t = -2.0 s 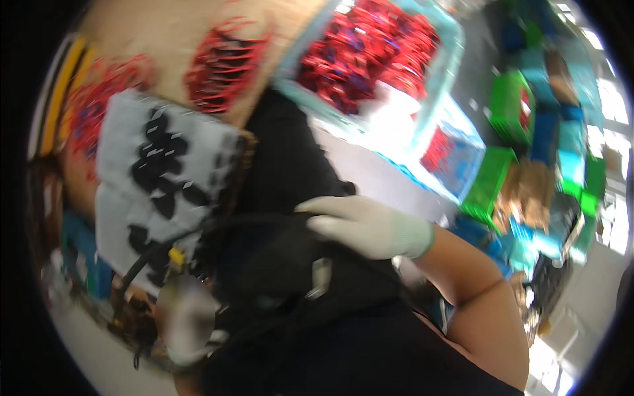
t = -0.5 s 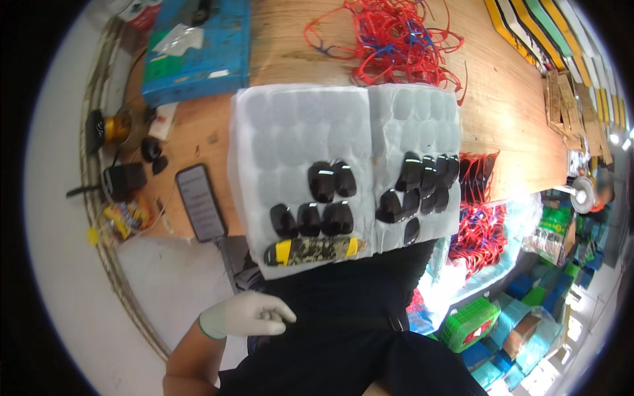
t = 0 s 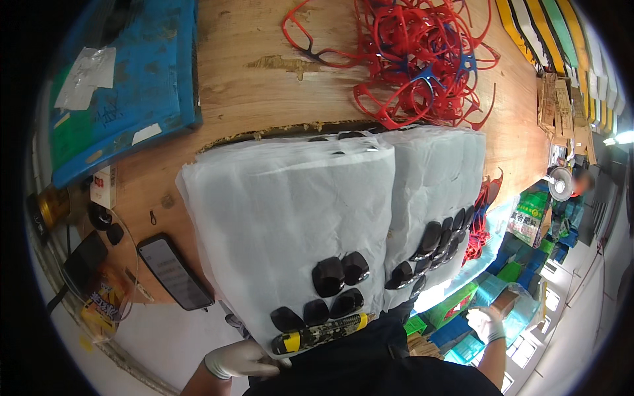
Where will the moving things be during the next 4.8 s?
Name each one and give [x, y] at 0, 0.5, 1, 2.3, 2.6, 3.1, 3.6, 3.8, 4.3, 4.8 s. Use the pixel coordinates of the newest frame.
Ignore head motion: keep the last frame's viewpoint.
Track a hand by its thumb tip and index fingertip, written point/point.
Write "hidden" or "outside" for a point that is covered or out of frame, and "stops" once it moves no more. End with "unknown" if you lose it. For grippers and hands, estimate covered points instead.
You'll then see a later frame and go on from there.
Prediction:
red and blue sunglasses frame: [315, 51] [315, 51] [315, 51] [315, 51] [315, 51] [315, 51] [315, 51] [315, 51] [315, 51] [276, 9]
left hand: [274, 371]/[287, 364] [281, 365]/[294, 357] [282, 374]/[286, 357] [260, 366]/[251, 357] outside outside/[300, 391] outside outside/[295, 395] [300, 62]/[252, 74] outside
right hand: [477, 312]/[472, 313] [401, 352]/[394, 352] [399, 333]/[392, 329] [408, 345]/[406, 332] [410, 346]/[405, 334] [405, 329]/[408, 325] [421, 373]/[421, 368] [414, 373]/[412, 365] [444, 312]/[442, 302] [447, 257]/[456, 242]

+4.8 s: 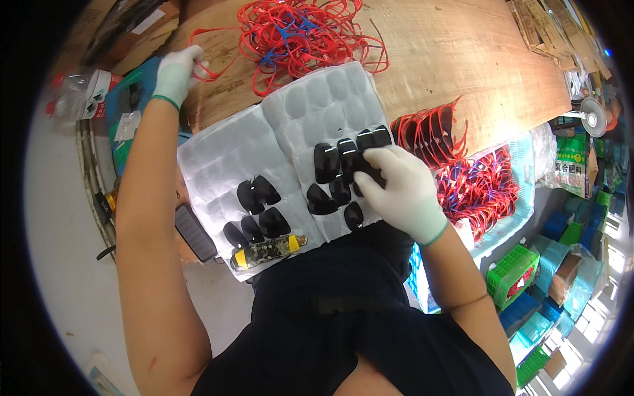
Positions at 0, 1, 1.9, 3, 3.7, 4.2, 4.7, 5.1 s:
red and blue sunglasses frame: [203, 65] [290, 292] [312, 290] [313, 279] [291, 280] [302, 290] [296, 298] [341, 273]
dark sunglass lens: [373, 178] [303, 286] [318, 291] [322, 281] [294, 279] [308, 288] [315, 303] [344, 293]
left hand: [198, 54]/[196, 61] [293, 303]/[295, 282] [309, 314]/[311, 294] [310, 305]/[315, 288] [299, 299]/[303, 276] [306, 300]/[308, 287] [253, 207]/[240, 196] [231, 181]/[222, 177]
right hand: [363, 177]/[371, 162] [319, 292]/[316, 276] [327, 289]/[318, 295] [336, 278]/[325, 283] [307, 291]/[306, 294] [319, 299]/[327, 296] [335, 316]/[326, 305] [344, 302]/[330, 272]

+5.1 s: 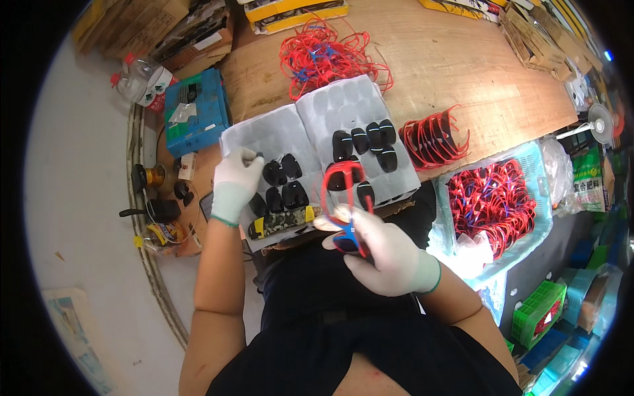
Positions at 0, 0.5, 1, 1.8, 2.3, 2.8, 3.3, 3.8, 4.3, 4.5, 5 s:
red and blue sunglasses frame: [348, 220] [334, 224] [325, 220] [323, 231] [330, 242] [448, 117] [442, 131] [439, 132] [436, 120] stops
dark sunglass lens: [350, 245] hidden hidden hidden hidden [442, 123] [439, 142] hidden hidden hidden hidden
dark sunglass lens: hidden [316, 223] [321, 223] [312, 226] [317, 241] [451, 110] [436, 128] [435, 127] hidden hidden hidden
tangled pile of red frames: [325, 57] [325, 57] [325, 57] [325, 57] [325, 57] [325, 57] [325, 57] [325, 57] [309, 66] [302, 69] [291, 64]
left hand: [263, 162]/[256, 162] [300, 215]/[315, 212] [303, 216]/[310, 219] [309, 242]/[314, 235] [320, 256]/[326, 244] [334, 180]/[343, 170] [296, 80]/[294, 89] [303, 57]/[296, 64] [264, 54]/[266, 59] [248, 67]/[252, 72] [236, 60]/[237, 58]
right hand: [351, 258]/[336, 208] [331, 245]/[327, 234] [335, 237]/[333, 238] [321, 246]/[326, 245] [334, 264]/[326, 249] [441, 148]/[441, 139] [441, 132]/[441, 138] [439, 127]/[439, 137] [412, 135]/[415, 124] [408, 148]/[408, 136] [416, 149]/[415, 138]

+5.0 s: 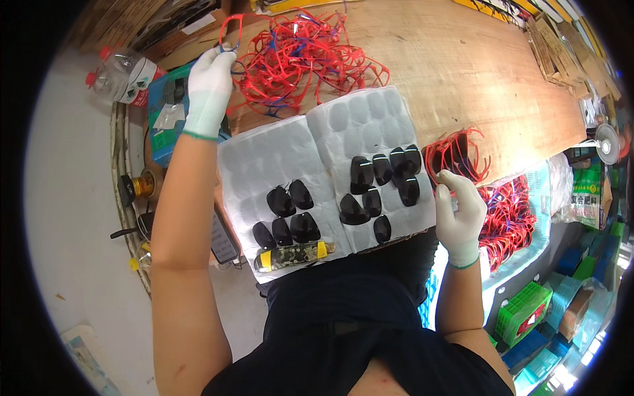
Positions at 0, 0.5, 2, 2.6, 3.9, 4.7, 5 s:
tangled pile of red frames: [299, 59] [301, 64] [318, 54] [304, 62] [300, 62] stops
left hand: [230, 53]/[232, 49] [253, 73]/[237, 64] [279, 65]/[270, 36] [265, 110]/[248, 120] [241, 78]/[234, 83] [240, 55]/[241, 40] [240, 51]/[247, 47]
right hand: [443, 187]/[444, 174] [439, 194]/[441, 181] [444, 193]/[446, 179] [443, 192]/[444, 178] [444, 205]/[444, 192] [437, 199]/[439, 183] [439, 207]/[441, 192]

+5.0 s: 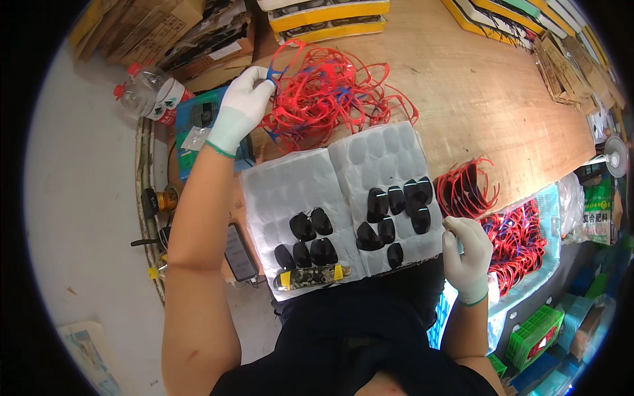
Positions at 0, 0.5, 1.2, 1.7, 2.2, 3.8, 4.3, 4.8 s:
red and blue sunglasses frame: hidden hidden [378, 137] [324, 202] [238, 293] [329, 322] [332, 327] [326, 325]
dark sunglass lens: [395, 255] [395, 255] [395, 255] [395, 255] [396, 253] [342, 322] [339, 328] [334, 327]
left hand: [270, 82]/[276, 78] [275, 57]/[279, 60] [274, 78]/[263, 81] [334, 219]/[336, 181] [250, 300]/[243, 282] [334, 340]/[337, 322] [333, 341]/[336, 327] [327, 346]/[335, 329]
right hand: [448, 234]/[450, 221] [300, 118]/[309, 101] [393, 100]/[381, 107] [396, 171]/[373, 169] [399, 257]/[409, 244] [352, 316]/[349, 310] [353, 321]/[337, 325] [346, 328]/[334, 327]

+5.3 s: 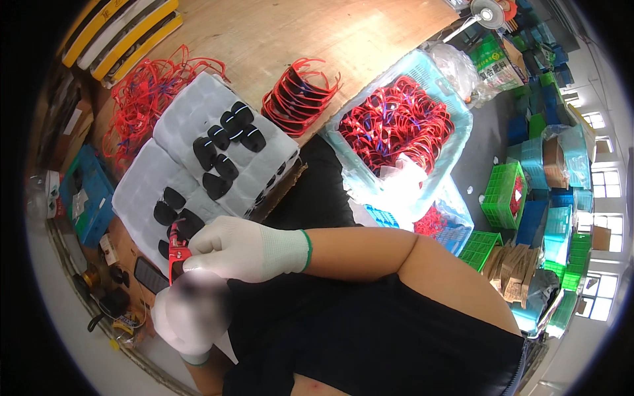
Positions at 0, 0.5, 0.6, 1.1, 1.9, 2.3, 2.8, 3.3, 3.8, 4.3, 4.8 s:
red and blue sunglasses frame: [179, 263] [187, 285] [185, 288] [200, 286] [173, 214] [165, 229] [211, 274] [212, 219] [228, 211] [227, 216] [203, 237]
dark sunglass lens: [198, 280] [189, 284] [189, 284] [208, 284] [173, 207] [167, 225] [255, 248] [229, 243] [239, 237] [243, 233] hidden
dark sunglass lens: hidden hidden hidden hidden hidden hidden hidden [168, 211] [159, 218] [172, 226] [196, 240]
left hand: [189, 300]/[187, 287] [203, 300]/[184, 273] [199, 305]/[183, 269] [214, 290]/[194, 272] [185, 234]/[168, 192] [176, 244]/[144, 210] [192, 271]/[184, 259] [166, 210]/[153, 213] [162, 216]/[145, 220] [166, 243]/[160, 238] [174, 239]/[196, 228]
right hand: [191, 269]/[215, 280] [205, 290]/[201, 284] [202, 289]/[210, 286] [214, 283]/[220, 278] [189, 219]/[192, 224] [183, 231]/[187, 236] [237, 274]/[233, 260] [242, 258]/[195, 204] [248, 250]/[207, 207] [239, 242]/[211, 218] [214, 248]/[214, 252]

